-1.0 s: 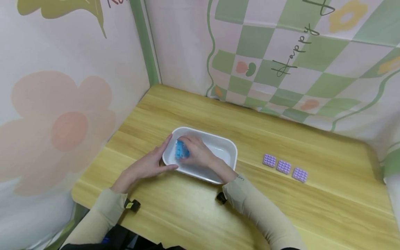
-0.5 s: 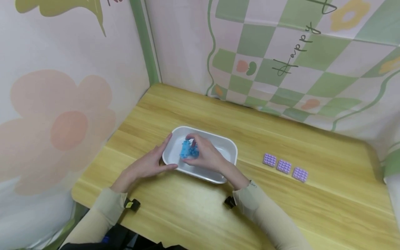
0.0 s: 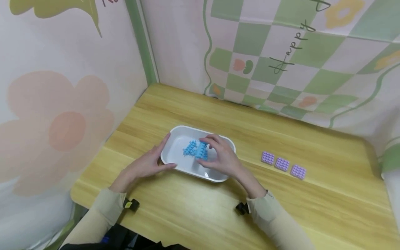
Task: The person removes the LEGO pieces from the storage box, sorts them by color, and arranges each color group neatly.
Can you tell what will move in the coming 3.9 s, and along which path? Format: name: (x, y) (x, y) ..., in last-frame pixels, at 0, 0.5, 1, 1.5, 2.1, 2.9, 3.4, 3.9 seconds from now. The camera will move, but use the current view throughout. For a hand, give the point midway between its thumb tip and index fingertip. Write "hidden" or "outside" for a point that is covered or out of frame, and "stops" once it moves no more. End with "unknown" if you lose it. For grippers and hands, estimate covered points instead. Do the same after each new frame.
long blue LEGO piece with axles: (201, 150) (224, 152) (244, 159) (258, 167) (258, 176) stops
right hand: (207, 150) (232, 152) (252, 161) (266, 169) (266, 177) (267, 172) (243, 157) (205, 149)

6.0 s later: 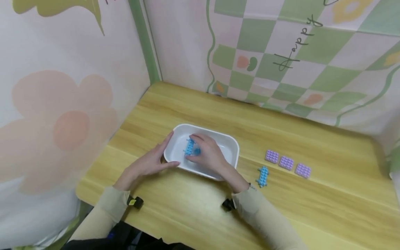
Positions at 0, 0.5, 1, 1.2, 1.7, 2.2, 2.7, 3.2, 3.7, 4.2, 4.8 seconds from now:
long blue LEGO piece with axles: (189, 147) (204, 160) (241, 171) (253, 175) (276, 181) stops
right hand: (196, 147) (210, 158) (247, 173) (260, 176) (283, 182) (284, 182) (273, 159) (237, 149) (218, 150) (215, 155) (214, 153)

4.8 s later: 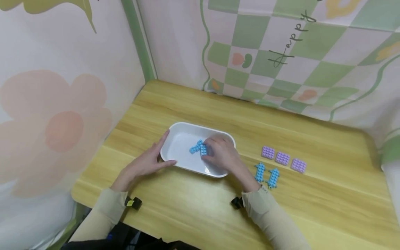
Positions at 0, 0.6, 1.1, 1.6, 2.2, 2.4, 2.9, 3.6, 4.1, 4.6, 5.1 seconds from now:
rectangular blue LEGO brick: (204, 149) (204, 150) (217, 157) (247, 166) (273, 173) (284, 178) (283, 183) stops
right hand: (211, 151) (211, 151) (225, 158) (254, 168) (281, 175) (291, 179) (290, 185) (285, 171) (259, 163) (231, 153) (215, 152)

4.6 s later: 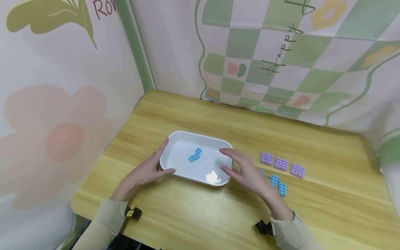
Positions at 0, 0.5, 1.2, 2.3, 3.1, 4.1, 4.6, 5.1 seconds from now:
small square blue LEGO brick: (198, 151) (198, 151) (198, 151) (199, 155) (223, 168) (287, 187) (294, 190) (292, 191)
right hand: (229, 159) (213, 159) (206, 155) (205, 157) (227, 169) (291, 187) (297, 191) (296, 192)

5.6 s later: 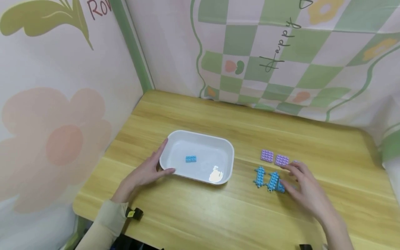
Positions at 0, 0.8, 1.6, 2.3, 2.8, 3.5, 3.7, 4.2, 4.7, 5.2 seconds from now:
small square blue LEGO brick: (194, 159) (194, 159) (194, 159) (192, 158) (201, 157) (248, 167) (267, 172) (302, 193) (299, 196) (298, 197)
right hand: (289, 175) (219, 154) (202, 160) (201, 158) (210, 158) (256, 169) (276, 174) (311, 194) (310, 198) (293, 177)

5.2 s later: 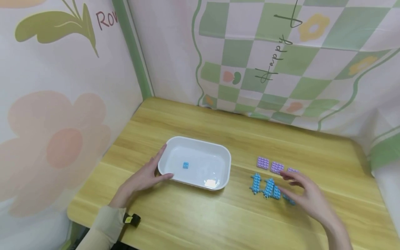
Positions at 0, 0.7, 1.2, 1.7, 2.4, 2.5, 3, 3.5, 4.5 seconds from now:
small square blue LEGO brick: (186, 165) (186, 165) (186, 165) (185, 165) (196, 164) (199, 163) (227, 163) (257, 176) (305, 201)
right hand: (287, 182) (228, 167) (203, 164) (193, 167) (204, 165) (207, 164) (234, 164) (262, 178) (311, 203)

